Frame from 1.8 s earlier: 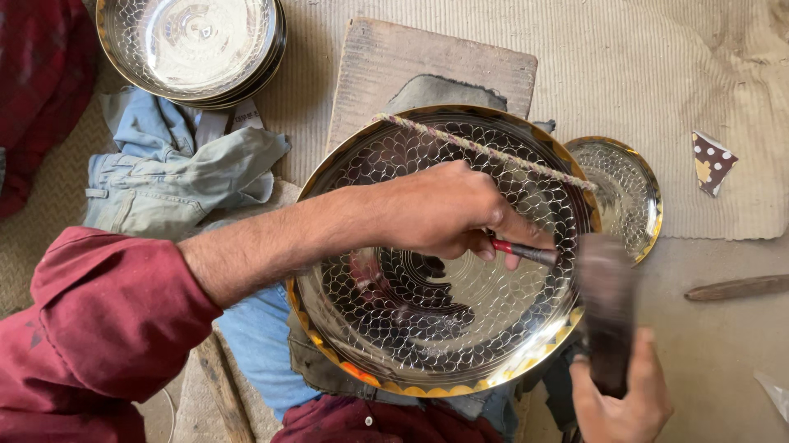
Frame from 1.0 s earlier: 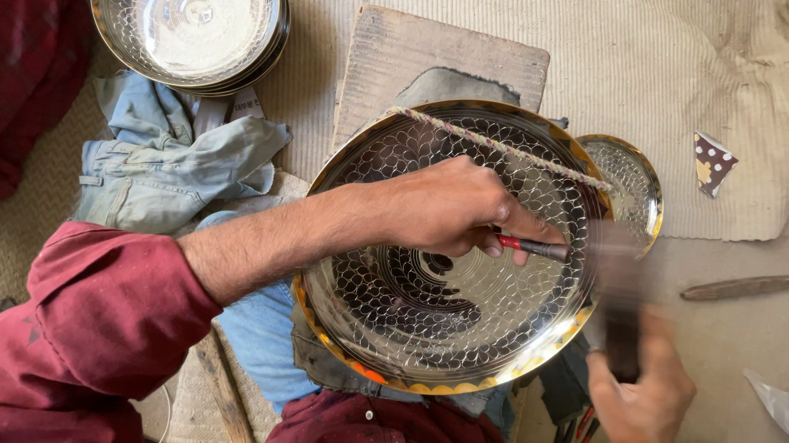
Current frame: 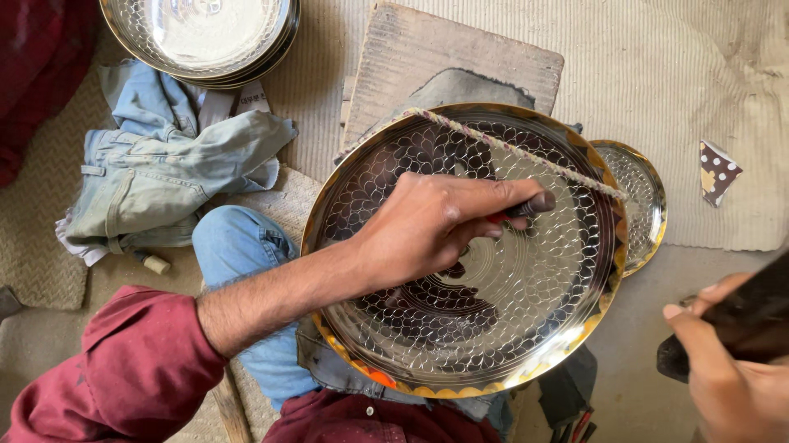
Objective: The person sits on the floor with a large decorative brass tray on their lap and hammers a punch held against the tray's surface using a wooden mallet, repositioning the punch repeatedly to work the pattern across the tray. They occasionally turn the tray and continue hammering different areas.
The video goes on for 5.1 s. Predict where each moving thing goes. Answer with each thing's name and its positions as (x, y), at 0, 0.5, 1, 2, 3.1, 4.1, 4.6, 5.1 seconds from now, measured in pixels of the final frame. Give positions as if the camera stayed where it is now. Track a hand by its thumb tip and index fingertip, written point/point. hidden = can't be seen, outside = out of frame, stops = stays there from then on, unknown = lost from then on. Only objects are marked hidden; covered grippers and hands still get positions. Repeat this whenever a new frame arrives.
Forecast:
dark wooden mallet: (755, 320) (706, 229) (657, 288) (631, 235) (611, 205) (605, 193) (599, 220) (602, 171)
metal punch with red band: (515, 209) (497, 183) (526, 246) (509, 210) (481, 207) (475, 213) (490, 225) (466, 206)
left hand: (501, 232)/(543, 184) (490, 211)/(514, 166) (497, 249)/(564, 234) (475, 225)/(533, 185) (462, 218)/(493, 175) (470, 225)/(490, 183) (477, 237)/(515, 191) (451, 225)/(472, 178)
right hand: (673, 313)/(706, 316) (649, 296)/(751, 240) (616, 337)/(712, 302) (639, 302)/(673, 216) (664, 273)/(699, 202) (665, 243)/(662, 166) (642, 268)/(668, 210) (637, 238)/(644, 141)

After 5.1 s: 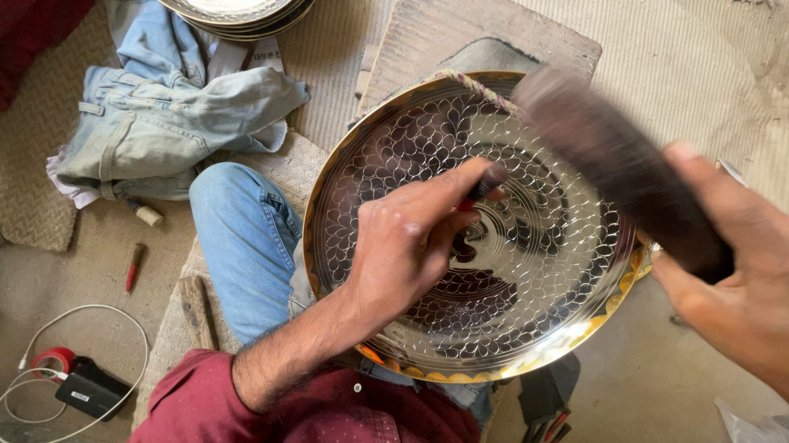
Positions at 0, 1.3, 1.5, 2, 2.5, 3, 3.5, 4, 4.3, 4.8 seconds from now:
dark wooden mallet: (623, 172) (608, 143) (580, 166) (587, 183) (728, 119) (591, 177) (565, 197) (565, 201) (572, 199) (558, 220)
metal punch with red band: (478, 191) (447, 208) (427, 216) (438, 211) (478, 213) (448, 214) (422, 230) (426, 234) (427, 235) hidden
left hand: (460, 210)/(489, 161) (453, 218)/(451, 177) (441, 226)/(428, 200) (449, 218)/(433, 189) (466, 235)/(485, 187) (454, 227)/(452, 190) (444, 232)/(420, 218) (447, 238)/(426, 221) (449, 238)/(431, 224) (445, 248)/(413, 242)
right hand: (647, 245)/(673, 144) (671, 223)/(658, 120) (690, 224)/(642, 135) (715, 217)/(621, 158) (700, 232)/(718, 204) (713, 225)/(641, 141) (704, 223)/(593, 165) (718, 221)/(596, 164) (726, 230)/(590, 175) (698, 231)/(575, 185)

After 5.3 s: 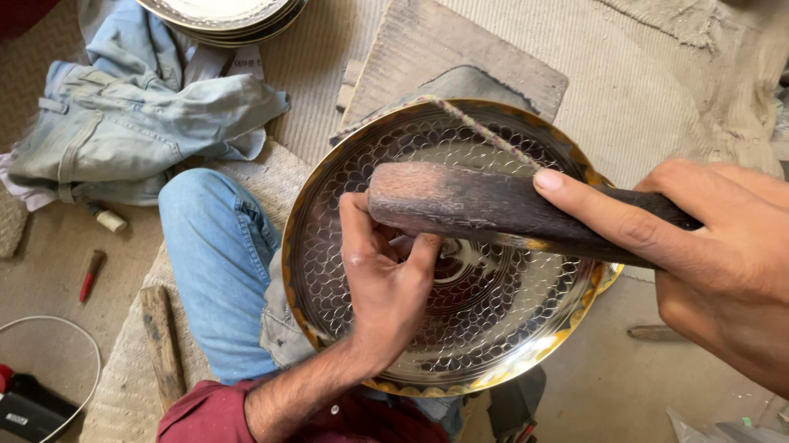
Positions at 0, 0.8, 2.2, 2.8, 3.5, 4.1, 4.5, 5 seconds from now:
dark wooden mallet: (533, 212) (532, 207) (621, 79) (569, 180) (587, 201) (597, 182) (670, 122) (593, 160)
metal punch with red band: hidden hidden (428, 214) (439, 210) (464, 217) (442, 212) (434, 217) (465, 209)
left hand: (435, 222)/(398, 212) (436, 233)/(397, 220) (448, 224)/(434, 201) (461, 221)/(445, 196) (466, 225)/(473, 189) (459, 224)/(437, 188) (457, 227)/(431, 195) (468, 227)/(468, 189)
right hand: (672, 250)/(564, 185) (677, 222)/(540, 181) (712, 168)/(669, 69) (703, 212)/(602, 146) (700, 230)/(633, 162) (698, 244)/(649, 162) (691, 224)/(690, 136) (679, 241)/(625, 155)

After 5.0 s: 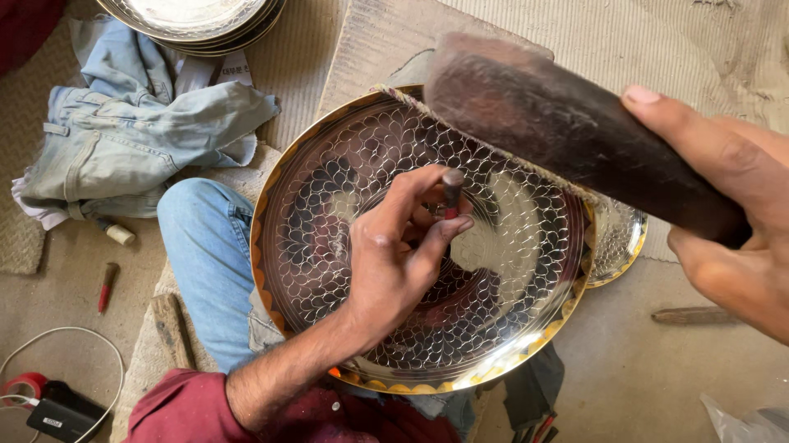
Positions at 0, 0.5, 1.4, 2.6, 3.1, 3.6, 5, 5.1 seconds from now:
dark wooden mallet: (586, 138) (725, 100) (631, 170) (608, 326) (741, 344) (649, 216) (614, 243) (669, 235)
metal punch with red band: (451, 201) (467, 208) (483, 213) (462, 203) (474, 211) (486, 217) (503, 240) (504, 241)
left hand: (456, 218)/(452, 180) (466, 224)/(480, 179) (457, 232)/(494, 186) (469, 233)/(472, 178) (471, 234)/(483, 188) (478, 241)/(500, 191) (480, 254)/(523, 214) (477, 256)/(527, 217)
right hand: (688, 219)/(617, 129) (682, 221)/(687, 195) (668, 266)/(652, 175) (517, 334)/(572, 319) (658, 325)/(718, 318) (645, 313)/(673, 238) (620, 319)/(667, 235) (611, 326)/(681, 237)

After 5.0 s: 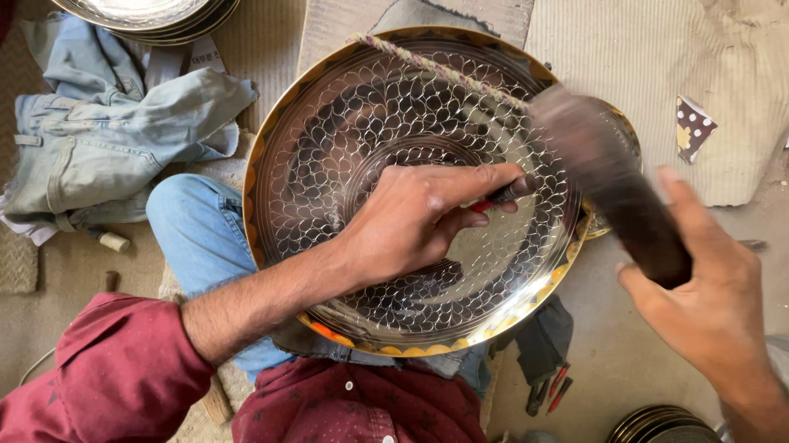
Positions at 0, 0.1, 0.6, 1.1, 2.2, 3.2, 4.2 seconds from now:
dark wooden mallet: (613, 187) (667, 171) (610, 251) (623, 305) (601, 243) (569, 285) (602, 345)
metal punch with red band: (501, 196) (502, 197) (507, 223) (519, 229) (492, 208) (503, 252) (490, 276)
left hand: (479, 213)/(519, 167) (476, 216)/(523, 169) (475, 231)/(537, 198) (488, 240)/(563, 223) (475, 229)/(516, 179) (469, 263)/(549, 245) (462, 280)/(530, 285)
right hand: (624, 262)/(665, 170) (616, 270)/(680, 171) (601, 303)/(661, 247) (543, 323)/(625, 299) (615, 308)/(654, 253) (541, 330)/(607, 301) (530, 341)/(607, 333)

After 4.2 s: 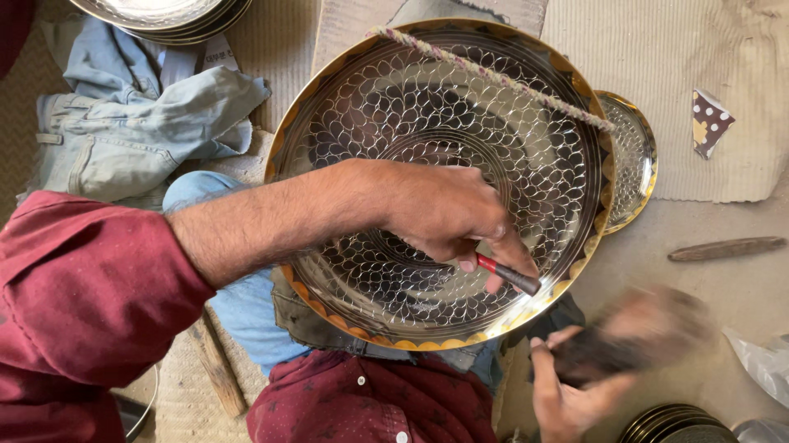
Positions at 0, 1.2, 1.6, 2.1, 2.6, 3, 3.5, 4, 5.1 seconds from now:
dark wooden mallet: (616, 342) (674, 319) (692, 352) (680, 180) (567, 148) (688, 78) (616, 224) (638, 225) (745, 176)
metal punch with red band: (503, 272) (513, 222) (514, 226) (471, 175) (440, 174) (433, 171) (501, 190) (458, 127) (483, 150)
left hand: (475, 276)/(544, 281) (482, 236)/(553, 208) (482, 237)/(560, 216) (454, 191)/(485, 145) (446, 187)/(441, 151) (442, 187)/(431, 149) (481, 204)/(522, 165) (459, 158)/(472, 93) (471, 179)/(498, 110)
right hand: (542, 338)/(621, 330) (576, 329)/(656, 315) (604, 321)/(629, 323) (638, 260)/(693, 188) (663, 210)/(629, 117) (684, 197)/(716, 80) (638, 285)/(682, 213) (614, 281)/(686, 221) (643, 220)/(683, 194)

